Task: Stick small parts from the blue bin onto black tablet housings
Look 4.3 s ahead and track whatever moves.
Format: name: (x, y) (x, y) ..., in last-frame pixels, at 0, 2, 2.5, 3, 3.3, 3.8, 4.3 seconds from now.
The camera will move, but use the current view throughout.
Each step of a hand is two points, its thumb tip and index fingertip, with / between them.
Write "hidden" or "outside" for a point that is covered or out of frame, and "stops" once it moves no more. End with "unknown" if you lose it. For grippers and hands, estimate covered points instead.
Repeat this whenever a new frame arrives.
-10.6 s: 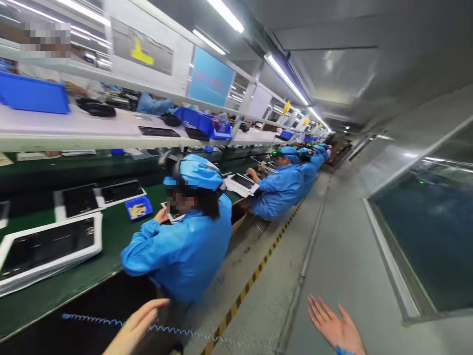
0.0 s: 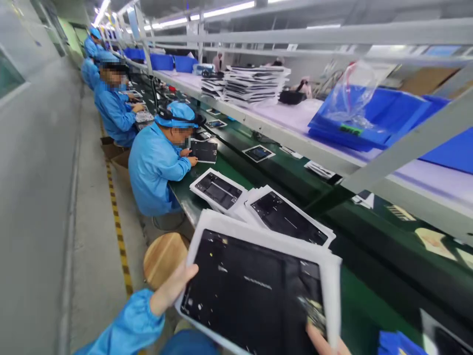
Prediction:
stack of black tablet housings on white sheets: (255, 291) hidden (234, 195) stops
right hand: (292, 309)/(289, 289) outside outside outside outside outside outside

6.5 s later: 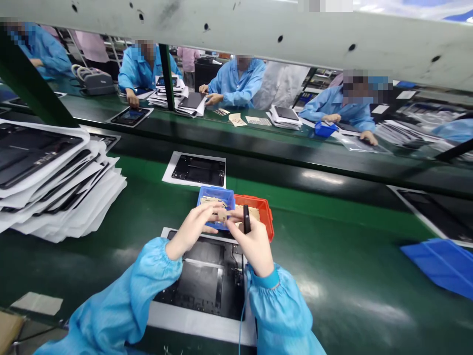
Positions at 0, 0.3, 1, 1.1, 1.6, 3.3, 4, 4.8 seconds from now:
black tweezers: (246, 220) (260, 227) (267, 210) (269, 210) (269, 218) hidden outside (237, 303)
small black flex part: (221, 214) (236, 216) (236, 212) (237, 212) (248, 219) outside (180, 343) (177, 253)
left hand: (220, 210)/(224, 208) (238, 219)/(236, 217) (237, 215)/(238, 215) (239, 215)/(241, 212) (247, 220)/(248, 218) outside (177, 338)/(172, 354) (174, 258)/(174, 256)
right hand: (228, 220)/(227, 213) (245, 219)/(243, 215) (256, 211)/(257, 214) (260, 210)/(256, 212) (253, 221)/(252, 223) unknown

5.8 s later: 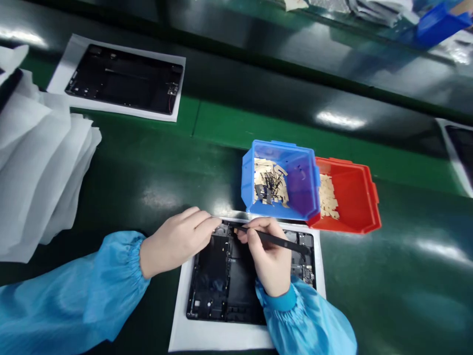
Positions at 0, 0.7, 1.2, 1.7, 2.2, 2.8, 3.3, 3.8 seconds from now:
black tweezers: (273, 240) (268, 238) (266, 237) (263, 238) (263, 241) (271, 239) (240, 270) (236, 237)
left hand: (210, 229)/(217, 227) (210, 229)/(212, 232) (210, 229)/(211, 232) (207, 232)/(213, 227) (205, 238)/(219, 224) (206, 239)/(219, 225) (204, 236)/(221, 223) (205, 245)/(219, 230)
right hand: (247, 226)/(247, 229) (240, 225)/(240, 233) (238, 226)/(239, 233) (237, 227)/(239, 232) (240, 229)/(242, 233) (243, 227)/(246, 232) (236, 253)/(234, 254) (242, 228)/(239, 229)

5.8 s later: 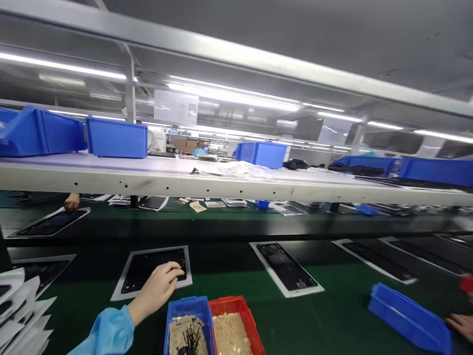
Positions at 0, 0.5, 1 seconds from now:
black tablet housing on white sheet: (153, 271) (133, 303) (133, 303)
left hand: (175, 276)/(183, 274) (202, 308)/(216, 305) (232, 315)/(249, 308)

